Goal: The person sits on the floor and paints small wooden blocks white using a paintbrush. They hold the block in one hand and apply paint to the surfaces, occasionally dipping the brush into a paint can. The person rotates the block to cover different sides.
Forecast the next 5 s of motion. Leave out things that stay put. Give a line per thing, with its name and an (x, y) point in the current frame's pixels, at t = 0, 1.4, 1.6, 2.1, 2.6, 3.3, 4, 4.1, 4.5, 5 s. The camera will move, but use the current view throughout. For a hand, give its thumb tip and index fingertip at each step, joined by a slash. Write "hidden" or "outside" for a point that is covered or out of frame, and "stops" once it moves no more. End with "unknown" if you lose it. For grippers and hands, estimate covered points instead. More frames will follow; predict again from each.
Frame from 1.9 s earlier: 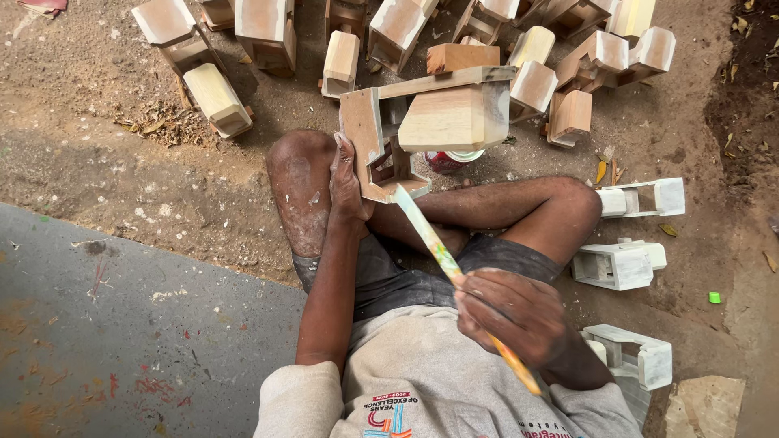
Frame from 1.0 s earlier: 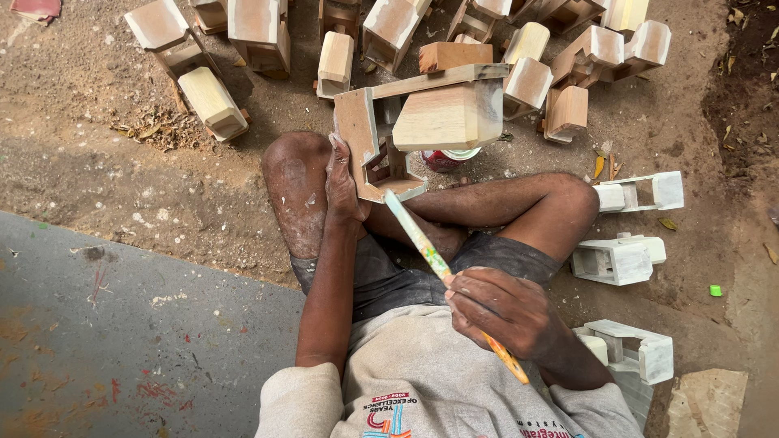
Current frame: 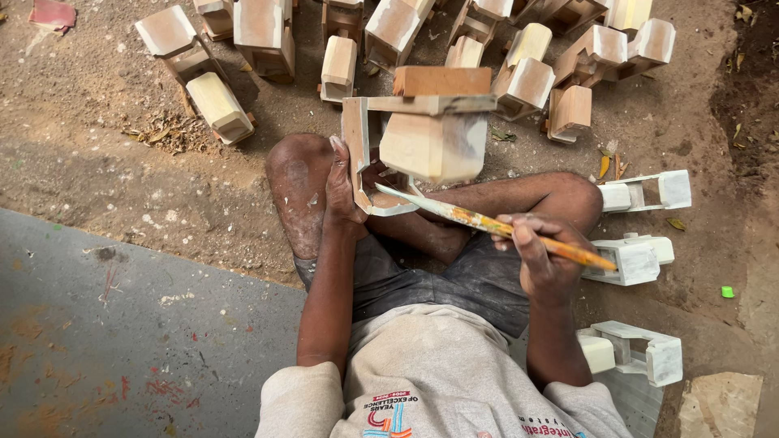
wooden toy truck body: (414, 136) (422, 168) (396, 159) (374, 152) (381, 152) (385, 150) (384, 151) (384, 147) (410, 149) (426, 152)
orange-handled paintbrush: (493, 226) (520, 229) (560, 229) (494, 147) (481, 141) (534, 156) (556, 181) (552, 189) (534, 228) (487, 223)
left hand: (333, 144)/(369, 137) (340, 152)/(371, 146) (329, 153)/(360, 142) (318, 152)/(346, 140) (319, 150)/(348, 134) (323, 150)/(349, 138) (322, 148)/(355, 136) (323, 151)/(356, 138) (333, 150)/(367, 145) (338, 151)/(376, 143)
right hand: (523, 230)/(522, 229) (550, 233)/(543, 227) (605, 243)/(601, 236) (484, 146)/(486, 138) (459, 136)/(461, 132) (537, 152)/(541, 150) (585, 193)/(585, 190) (585, 203)/(584, 199) (577, 242)/(580, 232) (515, 233)/(519, 222)

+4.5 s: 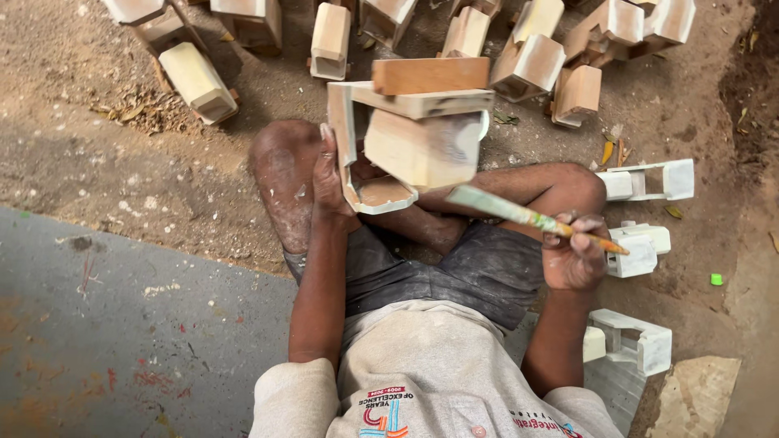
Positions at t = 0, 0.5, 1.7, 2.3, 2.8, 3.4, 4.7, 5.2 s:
wooden toy truck body: (408, 134) (425, 138) (432, 149) (435, 149) (436, 149) (438, 143) (437, 141) (431, 134)
orange-handled paintbrush: (536, 220) (487, 216) (475, 198) (477, 199) (491, 210) (471, 201) (469, 214) (469, 211)
right hand: (580, 237)/(584, 226) (517, 228)/(521, 216) (496, 204)/(496, 193) (497, 204)/(496, 195) (513, 209)/(512, 206) (487, 208)/(493, 200) (485, 219)/(487, 211) (484, 219)/(488, 213)

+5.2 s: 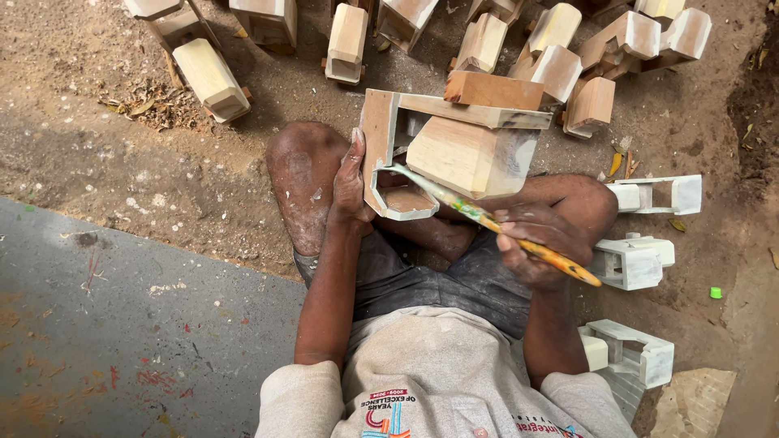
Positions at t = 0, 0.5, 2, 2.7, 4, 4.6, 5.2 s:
wooden toy truck body: (448, 142) (443, 136) (382, 141) (408, 138) (441, 130) (445, 126) (455, 117)
orange-handled paintbrush: (489, 223) (506, 241) (598, 291) (569, 346) (546, 269) (569, 262) (557, 260)
left hand: (353, 143)/(384, 134) (349, 136)/(386, 131) (359, 187)/(400, 168) (364, 186)/(404, 169) (376, 178)/(417, 159) (377, 173)/(421, 154) (384, 165)/(420, 144)
right hand: (504, 232)/(509, 226) (528, 255)/(533, 247) (629, 326)/(635, 312) (566, 354)/(595, 351) (515, 262)/(544, 242) (556, 259)/(574, 247) (537, 269)/(559, 247)

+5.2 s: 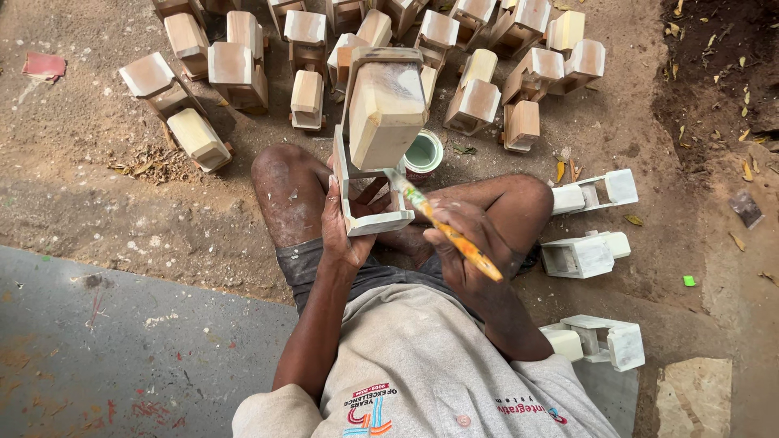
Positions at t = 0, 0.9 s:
orange-handled paintbrush: (443, 225) (440, 206)
right hand: (431, 234)/(443, 215) (439, 220)/(445, 203)

